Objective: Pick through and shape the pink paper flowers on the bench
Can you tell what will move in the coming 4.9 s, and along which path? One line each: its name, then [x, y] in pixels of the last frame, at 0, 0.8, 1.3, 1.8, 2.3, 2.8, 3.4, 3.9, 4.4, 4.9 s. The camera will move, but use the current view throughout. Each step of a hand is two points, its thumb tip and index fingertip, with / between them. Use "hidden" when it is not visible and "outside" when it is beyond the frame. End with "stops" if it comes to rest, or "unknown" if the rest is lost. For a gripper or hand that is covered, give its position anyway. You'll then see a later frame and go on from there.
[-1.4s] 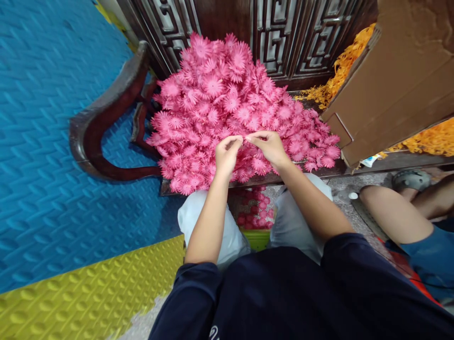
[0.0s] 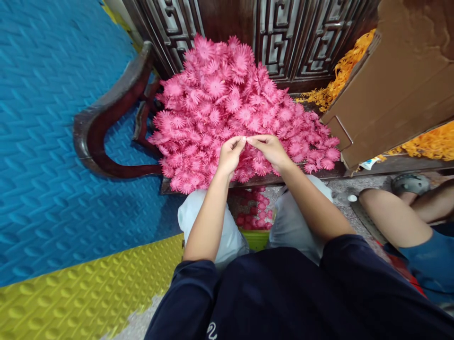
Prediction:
pink paper flower stack: [245, 140] [248, 142] [247, 141] [250, 142] [252, 140] [253, 142] [251, 136] [278, 118] [252, 131] [251, 129]
left hand: [249, 136]/[248, 140] [248, 140]/[247, 141] [248, 140]/[247, 143] [250, 148]/[251, 148] [250, 139]/[250, 141] [255, 141]/[250, 145] [245, 133]/[242, 139] [192, 133]/[197, 135] [216, 133]/[209, 130] unknown
right hand: [247, 141]/[244, 138] [248, 140]/[249, 137] [248, 140]/[247, 139] [252, 141]/[250, 141] [251, 140]/[251, 139] [251, 140]/[251, 139] [256, 132]/[257, 129] [273, 117]/[270, 117] [257, 130]/[257, 129] [258, 129]/[253, 131]

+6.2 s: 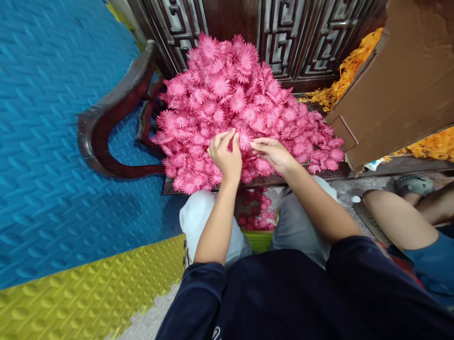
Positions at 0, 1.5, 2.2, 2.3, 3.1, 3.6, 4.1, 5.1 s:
pink paper flower stack: [245, 141] [258, 143] [260, 136] [254, 137] [252, 147] [264, 133] [256, 147] [256, 153]
left hand: [236, 135]/[238, 131] [258, 143]/[257, 144] [213, 138]/[201, 128] [228, 140]/[219, 130] [249, 147]/[248, 148] [205, 136]/[208, 141] [255, 148]/[255, 147] [255, 149]/[254, 150]
right hand: [250, 146]/[251, 143] [259, 135]/[261, 143] [264, 132]/[266, 134] [259, 135]/[262, 137] [253, 148]/[253, 147] [272, 134]/[272, 135] [260, 148]/[259, 146] [261, 154]/[261, 152]

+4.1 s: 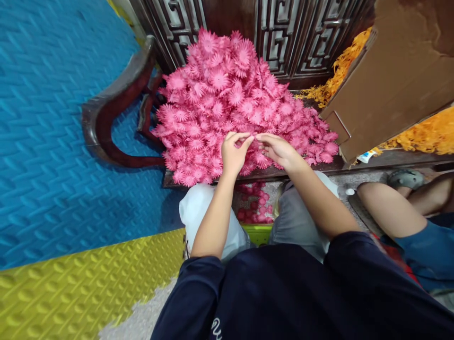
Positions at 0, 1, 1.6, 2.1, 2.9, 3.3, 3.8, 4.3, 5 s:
pink paper flower stack: [254, 138] [254, 143] [264, 126] [262, 129] [254, 128] [250, 121] [246, 118] [246, 115] [251, 118]
left hand: [253, 138]/[252, 137] [253, 139]/[251, 141] [195, 128]/[199, 128] [187, 109]/[189, 109] [254, 128]/[252, 128] [252, 124]/[248, 128] [246, 118]/[244, 124] [240, 111]/[242, 122] [245, 120]/[244, 123]
right hand: [257, 138]/[257, 137] [258, 143]/[258, 142] [271, 130]/[273, 129] [271, 129]/[272, 127] [254, 127]/[255, 128] [251, 125]/[254, 125] [248, 121]/[251, 122] [248, 111]/[253, 116] [254, 111]/[258, 116]

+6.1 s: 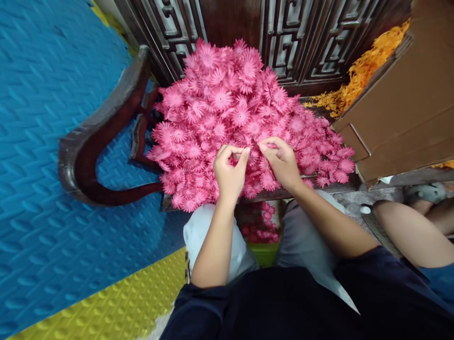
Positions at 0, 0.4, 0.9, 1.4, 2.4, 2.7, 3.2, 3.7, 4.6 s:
pink paper flower stack: [254, 148] [254, 151] [255, 153] [265, 139] [260, 155] [256, 148] [257, 147] [258, 152] [257, 152]
left hand: [247, 150]/[246, 157] [254, 152]/[252, 152] [259, 153]/[251, 157] [228, 142]/[222, 151] [262, 155]/[258, 157] [247, 149]/[242, 152] [233, 146]/[222, 142] [255, 153]/[255, 153] [256, 153]/[255, 153]
right hand: [260, 147]/[260, 147] [255, 150]/[254, 153] [255, 152]/[255, 156] [271, 138]/[271, 145] [260, 157]/[261, 156] [265, 147]/[265, 152] [261, 147]/[263, 149] [257, 151]/[258, 151] [257, 151]/[259, 150]

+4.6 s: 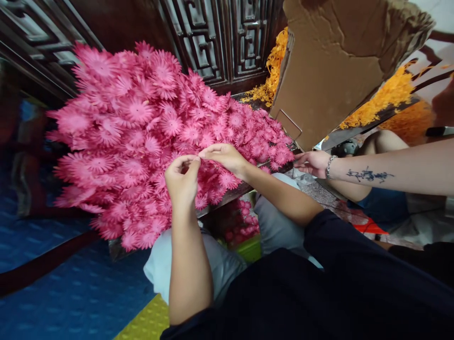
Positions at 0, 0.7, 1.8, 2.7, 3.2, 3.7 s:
pink paper flower stack: [199, 157] [202, 159] [191, 160] [196, 162] stops
left hand: [198, 158]/[197, 159] [202, 161]/[198, 158] [189, 160]/[192, 164] [195, 162]/[196, 162] stops
right hand: [199, 156]/[199, 155] [200, 153]/[203, 159] [191, 161]/[194, 161] [195, 162]/[199, 165] stops

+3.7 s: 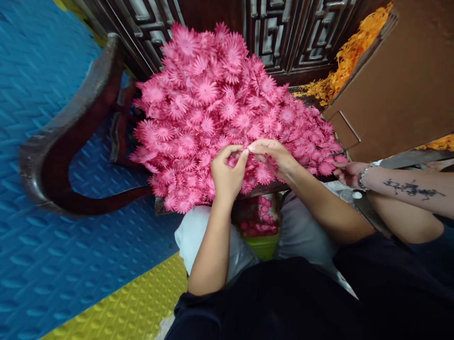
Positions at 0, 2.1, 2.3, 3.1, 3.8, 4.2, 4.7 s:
pink paper flower stack: [248, 149] [241, 143] [247, 139] [238, 146] [247, 149] [245, 149] [248, 130]
left hand: [245, 151]/[245, 151] [204, 139]/[204, 141] [241, 145]/[234, 139] [232, 144]/[223, 140] [247, 149]/[243, 146] [243, 145]/[241, 150] [200, 139]/[186, 134]
right hand: [250, 148]/[249, 150] [247, 135]/[244, 151] [251, 132]/[247, 148] [243, 151]/[246, 153] [246, 149]/[248, 150] [249, 146]/[250, 153] [256, 136]/[257, 139]

